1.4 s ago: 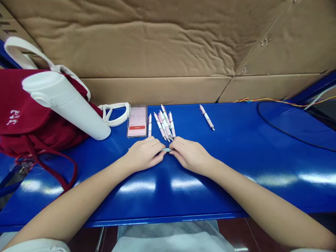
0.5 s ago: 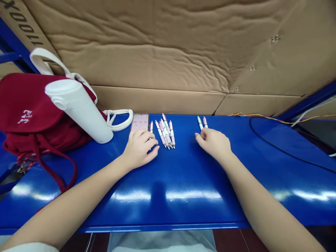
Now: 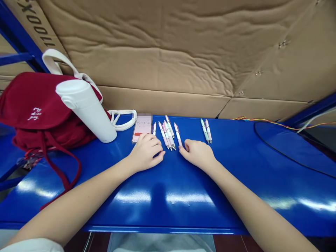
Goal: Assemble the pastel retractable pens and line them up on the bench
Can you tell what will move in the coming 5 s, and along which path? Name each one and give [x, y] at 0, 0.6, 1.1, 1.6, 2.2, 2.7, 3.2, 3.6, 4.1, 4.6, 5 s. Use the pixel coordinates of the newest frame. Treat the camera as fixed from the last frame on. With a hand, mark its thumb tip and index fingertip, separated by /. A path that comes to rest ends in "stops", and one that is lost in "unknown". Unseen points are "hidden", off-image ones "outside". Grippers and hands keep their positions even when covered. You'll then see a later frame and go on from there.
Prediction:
pink and white retractable pen: [178, 135] [160, 147] [167, 154] [165, 153] [162, 155] [165, 157] [164, 154] [164, 155] [161, 151] [160, 153] [157, 156]
thin pen refill: hidden hidden hidden hidden hidden hidden hidden [178, 158] [184, 149] [183, 151] [181, 152]
left hand: [164, 152]/[160, 153] [171, 156]/[174, 153] [170, 159]/[170, 153] [169, 157]/[169, 153] [168, 157]/[166, 156] [170, 159]/[169, 156] [168, 158]/[167, 155] [167, 158]/[168, 155] [166, 152]/[166, 151] [164, 154]/[162, 154] [169, 162]/[168, 156]
right hand: [181, 146]/[186, 151] [175, 157]/[175, 160] [179, 157]/[179, 164] [179, 155]/[179, 162] [177, 155]/[179, 161] [176, 159]/[178, 159] [176, 158]/[176, 159] [179, 160]/[180, 159] [189, 151]/[190, 149] [183, 153]/[182, 154] [174, 161]/[174, 163]

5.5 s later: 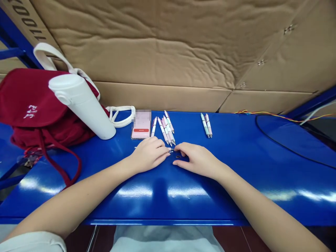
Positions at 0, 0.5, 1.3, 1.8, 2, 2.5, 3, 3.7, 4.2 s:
pink and white retractable pen: [159, 149] [159, 147] [162, 148] [165, 147] [164, 146] [163, 144] [165, 145] stops
small metallic pen tip: [178, 157] [178, 157] [178, 157] [178, 157] [178, 157] [180, 155] [179, 145] [178, 146] [177, 148]
left hand: [168, 153]/[167, 152] [163, 149]/[162, 144] [160, 149]/[160, 148] [163, 148]/[165, 146] [162, 147]/[164, 145] [161, 145]/[163, 143] [162, 147]/[165, 145] [165, 150]/[166, 144] [164, 149]/[165, 146]
right hand: [175, 161]/[175, 153] [183, 149]/[181, 150] [179, 148]/[176, 150] [179, 145]/[177, 147] [180, 146]/[180, 138] [183, 156]/[181, 155] [181, 148]/[178, 147] [179, 146]/[177, 147] [178, 146]/[179, 151]

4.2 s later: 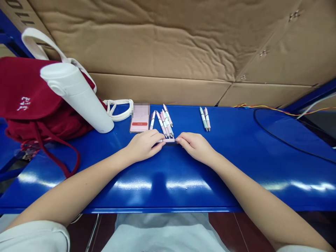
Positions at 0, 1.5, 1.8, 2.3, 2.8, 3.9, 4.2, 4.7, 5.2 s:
pink and white retractable pen: [164, 141] [163, 142] [163, 142] [166, 145] [169, 144] [199, 118] stops
pink and white retractable pen: [152, 120] [152, 120] [152, 120] [152, 120] [152, 120] [152, 120] [153, 131] [170, 143] [166, 137]
left hand: [163, 142]/[164, 139] [162, 144]/[162, 142] [162, 143]/[162, 142] [163, 144]/[162, 145] [166, 146]/[167, 142] [159, 133]/[158, 131] [160, 139]/[165, 135] [169, 144]/[171, 142] [165, 142]/[164, 141]
right hand: [176, 139]/[178, 143] [175, 145]/[176, 143] [175, 145]/[174, 143] [174, 147]/[175, 148] [178, 143]/[178, 147] [180, 133]/[181, 139] [169, 143]/[170, 144] [182, 154]/[186, 157] [177, 141]/[178, 147]

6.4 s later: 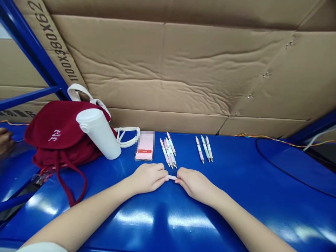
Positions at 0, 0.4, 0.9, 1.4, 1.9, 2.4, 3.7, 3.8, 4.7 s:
pink and white retractable pen: [167, 176] [168, 173] [167, 174] [167, 174] [167, 172] [164, 170] [161, 171] [162, 170] [165, 172]
left hand: [167, 178]/[166, 178] [166, 175]/[166, 174] [165, 175]/[165, 174] [166, 175]/[165, 173] [166, 174]/[165, 172] [167, 176]/[166, 169] [164, 172]/[161, 166] [164, 172]/[161, 169] [166, 174]/[164, 171]
right hand: [177, 178]/[180, 182] [179, 176]/[179, 179] [178, 178]/[178, 175] [178, 176]/[178, 179] [181, 178]/[182, 178] [178, 179]/[178, 180] [185, 171]/[182, 170] [185, 171]/[182, 172] [183, 173]/[180, 173]

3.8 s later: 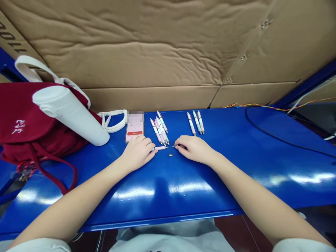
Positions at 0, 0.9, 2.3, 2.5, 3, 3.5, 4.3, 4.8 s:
small metallic pen tip: [171, 155] [171, 155] [172, 148] [171, 149] [171, 150] [175, 147] [172, 147] [170, 148]
right hand: [178, 146]/[175, 147] [175, 148]/[173, 149] [175, 148]/[174, 149] [174, 149]/[173, 150] [175, 150]/[173, 151] [177, 148]/[175, 149] [172, 148]/[171, 149] [171, 150]/[169, 146]

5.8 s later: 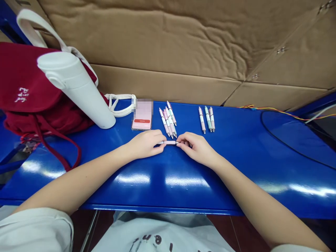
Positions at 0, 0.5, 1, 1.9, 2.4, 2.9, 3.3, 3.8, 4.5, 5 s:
pink and white retractable pen: [165, 142] [164, 144] [164, 142] [166, 143] [167, 143] [171, 144] [193, 105] [201, 114] [202, 117] [202, 117]
pink and white retractable pen: [170, 122] [170, 122] [170, 122] [170, 122] [170, 122] [170, 122] [170, 122] [170, 122] [169, 144] [167, 146]
left hand: [165, 144]/[165, 145] [164, 144]/[162, 146] [163, 144]/[162, 146] [164, 145]/[166, 146] [165, 145]/[166, 145] [167, 146]/[168, 144] [163, 136]/[167, 129] [165, 140]/[166, 137] [170, 147]/[170, 142] [169, 148]/[164, 146]
right hand: [178, 144]/[177, 144] [176, 144]/[175, 147] [178, 143]/[176, 146] [178, 147]/[178, 145] [179, 144]/[177, 147] [180, 145]/[179, 149] [205, 122]/[201, 126] [191, 126]/[196, 135] [176, 144]/[177, 151] [177, 148]/[178, 153]

